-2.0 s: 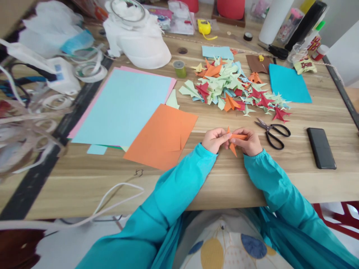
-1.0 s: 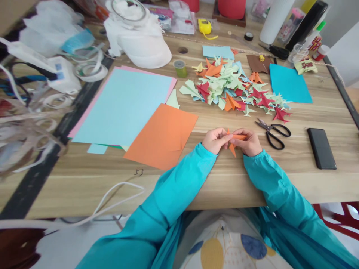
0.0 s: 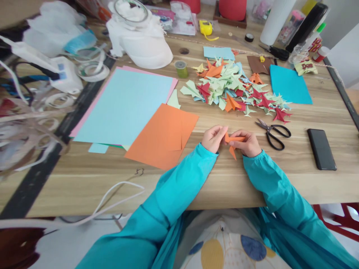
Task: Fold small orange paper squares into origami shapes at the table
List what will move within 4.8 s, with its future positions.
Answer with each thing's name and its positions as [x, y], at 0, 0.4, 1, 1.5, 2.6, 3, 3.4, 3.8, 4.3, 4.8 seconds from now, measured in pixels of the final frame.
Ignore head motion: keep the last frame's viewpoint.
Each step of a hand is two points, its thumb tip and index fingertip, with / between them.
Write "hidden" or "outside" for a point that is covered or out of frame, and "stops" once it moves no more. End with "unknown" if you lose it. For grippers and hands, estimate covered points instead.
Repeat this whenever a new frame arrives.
small orange origami paper: [232, 140] [233, 140] [235, 138] [233, 133] [230, 133] stops
left hand: [230, 127]/[226, 138] [234, 132]/[228, 136] [228, 133]/[229, 122] [231, 132]/[227, 125] [232, 131]/[230, 134] [230, 130]/[226, 124] [234, 134]/[229, 130] stops
right hand: [229, 144]/[231, 138] [229, 143]/[230, 138] [237, 132]/[237, 130] [239, 131]/[238, 128] [230, 141]/[235, 132] [231, 140]/[234, 130] [232, 138]/[235, 129] [235, 136]/[234, 129] [236, 134]/[234, 129] [233, 137]/[234, 130]

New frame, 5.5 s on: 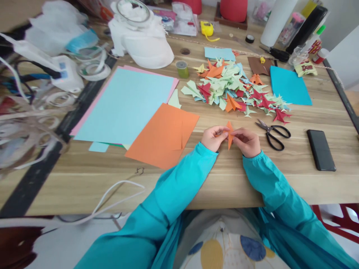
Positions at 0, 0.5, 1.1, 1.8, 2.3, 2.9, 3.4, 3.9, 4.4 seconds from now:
left hand: [232, 133]/[230, 130] [231, 134]/[230, 131] [233, 133]/[230, 131] [234, 136]/[227, 137] [236, 138]/[226, 128] [235, 137]/[225, 129] [236, 139]/[227, 130] [236, 142]/[228, 131] [233, 135]/[225, 127]
right hand: [231, 138]/[230, 135] [232, 139]/[230, 135] [233, 137]/[230, 135] [234, 136]/[235, 132] [232, 137]/[235, 136] [234, 135]/[233, 136] [232, 136]/[234, 137] [235, 136]/[235, 140] [235, 135]/[232, 140]

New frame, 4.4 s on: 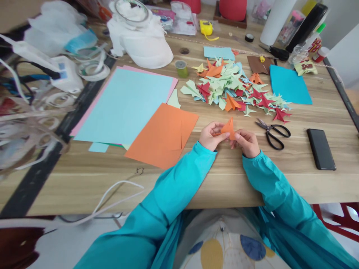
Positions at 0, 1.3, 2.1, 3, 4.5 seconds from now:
left hand: [232, 134]/[225, 127] [235, 137]/[228, 133] [234, 136]/[227, 133] [229, 130]/[223, 115] [233, 135]/[230, 131]
right hand: [234, 134]/[232, 139] [226, 144]/[229, 148] [232, 135]/[230, 145] [234, 133]/[234, 134] [232, 135]/[234, 130]

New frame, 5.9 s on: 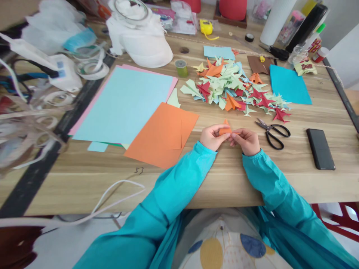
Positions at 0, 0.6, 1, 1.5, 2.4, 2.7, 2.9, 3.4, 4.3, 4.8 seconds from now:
right hand: [231, 134]/[231, 135] [235, 132]/[234, 135] [235, 131]/[234, 135] [234, 132]/[232, 135] [231, 134]/[232, 135] [230, 136]/[231, 137] [229, 137]/[231, 137] [230, 137]/[231, 138] [234, 133]/[234, 136] [238, 130]/[234, 135]

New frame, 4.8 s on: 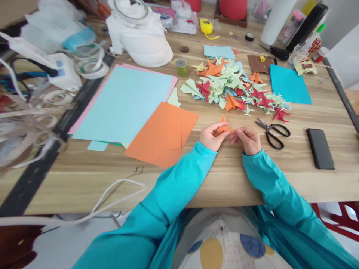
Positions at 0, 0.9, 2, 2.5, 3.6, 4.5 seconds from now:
small orange origami paper: [224, 129] [224, 128] [227, 129] [231, 127] [236, 129] [237, 130]
left hand: [231, 132]/[229, 124] [232, 133]/[229, 124] [233, 134]/[230, 125] [233, 132]/[231, 124] [236, 140]/[234, 130] [232, 129]/[234, 123]
right hand: [238, 130]/[234, 134] [236, 130]/[236, 133] [231, 136]/[232, 135] [234, 133]/[235, 135] [234, 132]/[235, 131] [238, 129]/[237, 130]

